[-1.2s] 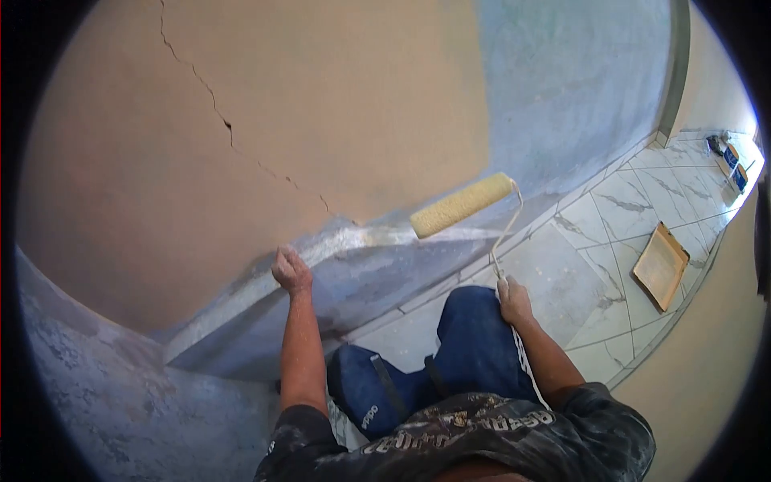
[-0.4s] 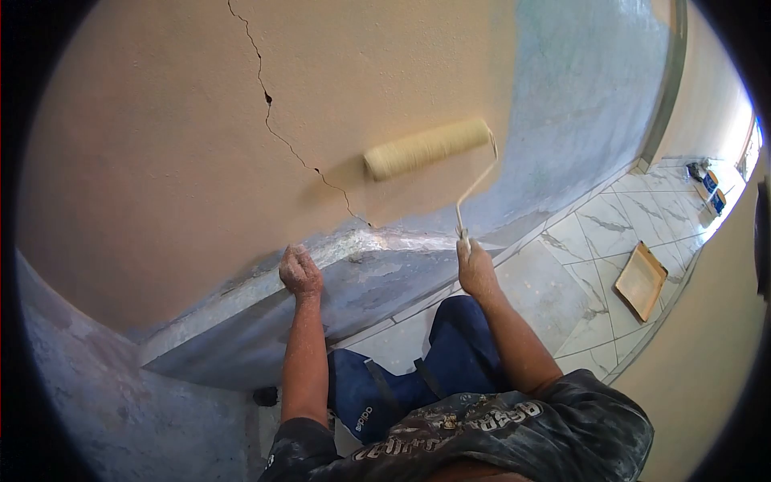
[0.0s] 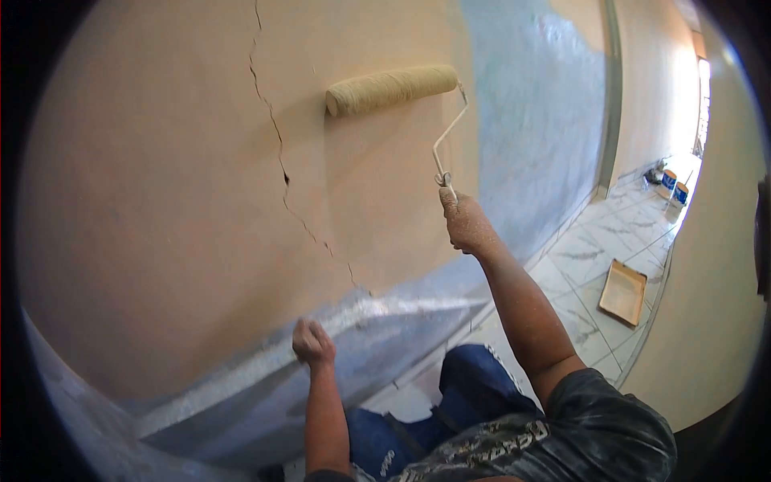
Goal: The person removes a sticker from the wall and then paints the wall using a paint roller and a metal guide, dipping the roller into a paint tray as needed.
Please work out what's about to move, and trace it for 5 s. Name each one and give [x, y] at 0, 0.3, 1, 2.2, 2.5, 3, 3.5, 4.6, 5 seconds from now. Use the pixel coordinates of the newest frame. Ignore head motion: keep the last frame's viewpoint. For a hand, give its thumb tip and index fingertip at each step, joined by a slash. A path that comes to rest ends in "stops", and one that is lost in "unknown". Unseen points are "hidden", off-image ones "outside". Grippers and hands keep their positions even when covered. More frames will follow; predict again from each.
paint roller with yellow sleeve: [395, 89] outside [491, 106] [477, 243] [475, 258] [473, 234] [475, 182] [498, 16] [472, 96]
right hand: [445, 187]/[448, 207] [424, 65]/[435, 108] [477, 37]/[467, 55] [502, 292]/[503, 297] [503, 299]/[506, 302] [503, 286]/[506, 289] [511, 244]/[514, 250] [499, 26]/[508, 56] [507, 172]/[507, 181]

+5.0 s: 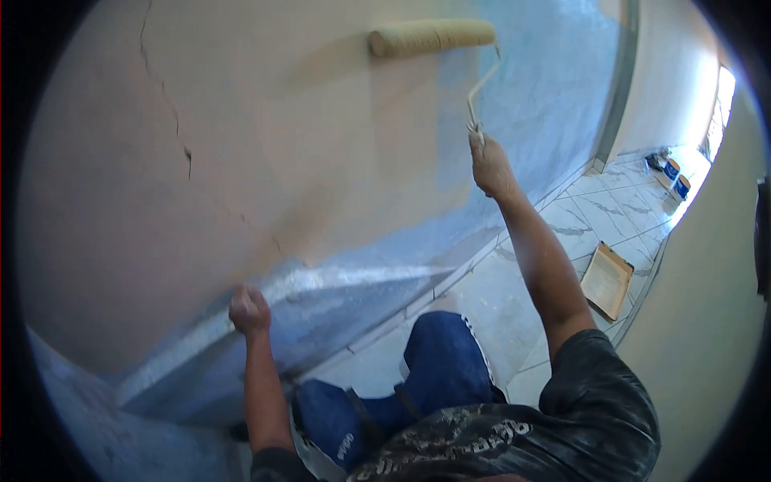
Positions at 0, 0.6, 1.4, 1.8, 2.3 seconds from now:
paint roller with yellow sleeve: [434, 36] [427, 196] [362, 244] [349, 205] [316, 128]
left hand: [253, 286]/[248, 289] [258, 285]/[255, 292] [251, 287]/[249, 298] [246, 288]/[245, 301] [248, 292]/[246, 306]
right hand: [472, 132]/[475, 143] [458, 271]/[459, 277] [407, 318]/[415, 322] [386, 288]/[395, 291] [371, 232]/[383, 230]

